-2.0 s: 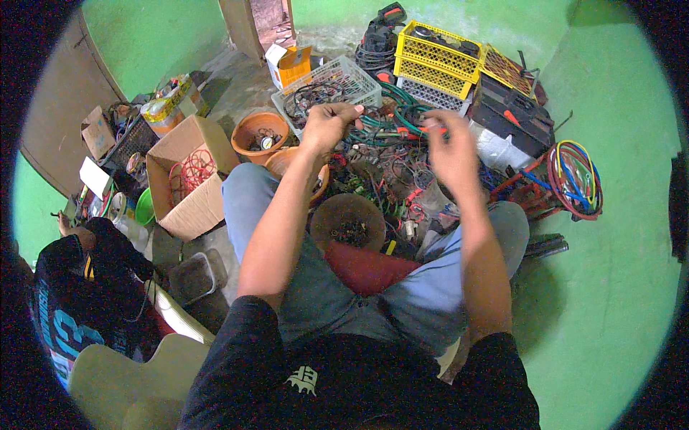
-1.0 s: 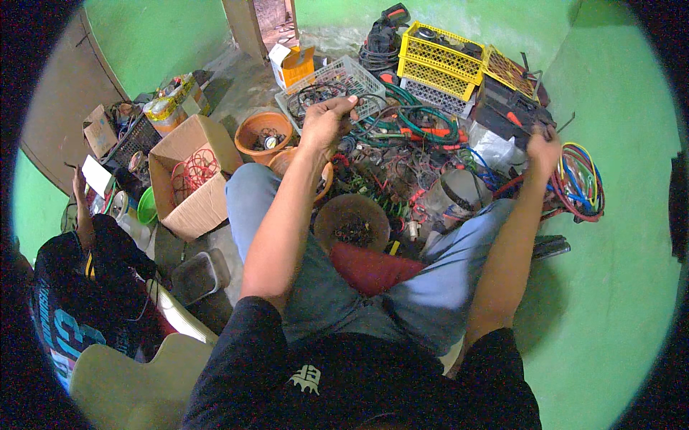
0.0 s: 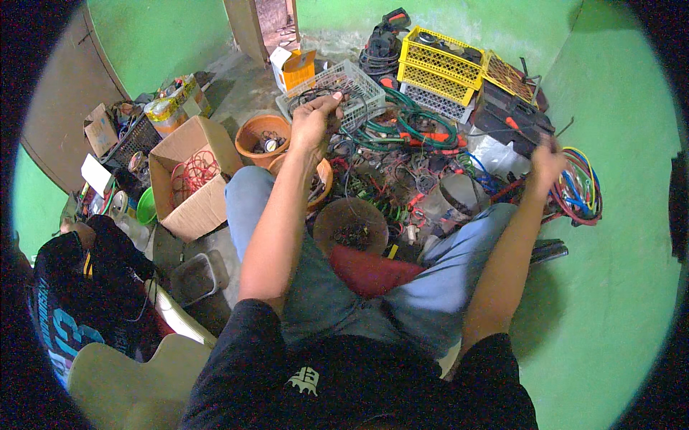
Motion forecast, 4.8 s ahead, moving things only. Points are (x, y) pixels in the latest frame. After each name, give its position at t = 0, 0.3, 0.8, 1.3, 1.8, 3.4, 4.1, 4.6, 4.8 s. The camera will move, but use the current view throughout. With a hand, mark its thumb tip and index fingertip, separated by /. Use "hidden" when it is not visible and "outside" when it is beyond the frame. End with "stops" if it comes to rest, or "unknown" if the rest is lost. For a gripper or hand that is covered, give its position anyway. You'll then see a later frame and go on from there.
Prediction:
thin black cable: (342, 103) (365, 111) (345, 108) (389, 129) (392, 138) (389, 147) (387, 146) (397, 144) (399, 143)
left hand: (336, 96)/(342, 102) (358, 104)/(364, 111) (345, 101)/(352, 107) (376, 119)/(379, 130) (386, 129)/(388, 139) (386, 141)/(388, 150) (381, 132)/(383, 143) (392, 147)/(389, 145) (391, 144)/(387, 139)
right hand: (540, 134)/(544, 134) (399, 140)/(409, 120) (480, 118)/(477, 120) (423, 142)/(425, 136) (409, 136)/(408, 129) (396, 146)/(399, 149) (391, 151)/(396, 146) (402, 145)/(406, 164) (414, 137)/(417, 154)

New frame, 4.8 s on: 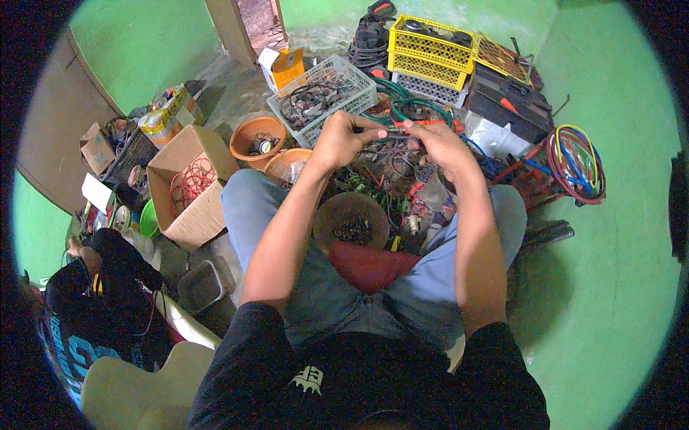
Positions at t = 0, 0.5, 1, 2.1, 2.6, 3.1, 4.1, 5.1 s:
thin black cable: (392, 132) (384, 120) (372, 121) (357, 120) (356, 133) (352, 114) (352, 120) (327, 98)
left hand: (383, 134)/(379, 129) (359, 120)/(354, 117) (361, 115)/(355, 122) (349, 104)/(346, 120) (353, 106)/(349, 123) (345, 103)/(344, 119) (345, 102)/(345, 117) (326, 93)/(328, 108)
right hand: (406, 124)/(411, 142) (446, 107)/(433, 101) (388, 157)/(396, 134) (374, 138)/(373, 132) (357, 148)/(366, 155) (423, 115)/(425, 121) (365, 138)/(368, 151) (512, 111)/(518, 111)

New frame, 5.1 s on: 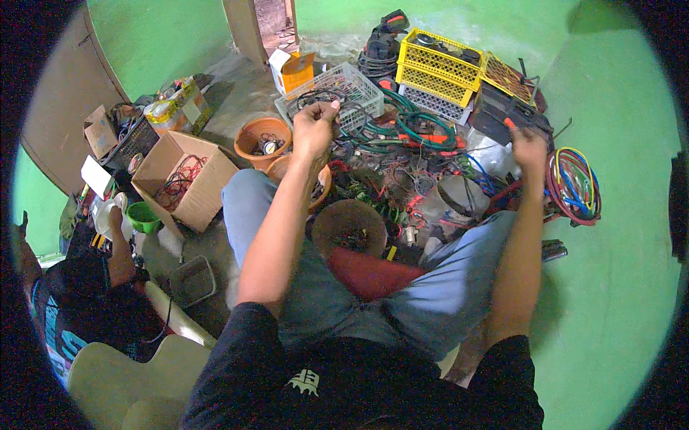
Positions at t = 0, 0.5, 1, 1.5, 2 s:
thin black cable: (336, 105) (355, 136) (330, 103) (375, 136) (394, 141)
left hand: (337, 101)/(338, 115) (354, 108)/(353, 123) (335, 103)/(337, 117) (368, 118)/(364, 133) (386, 145)/(388, 138)
right hand: (513, 131)/(518, 131) (369, 158)/(375, 158) (485, 121)/(483, 117) (394, 151)/(397, 145) (417, 135)/(418, 132)

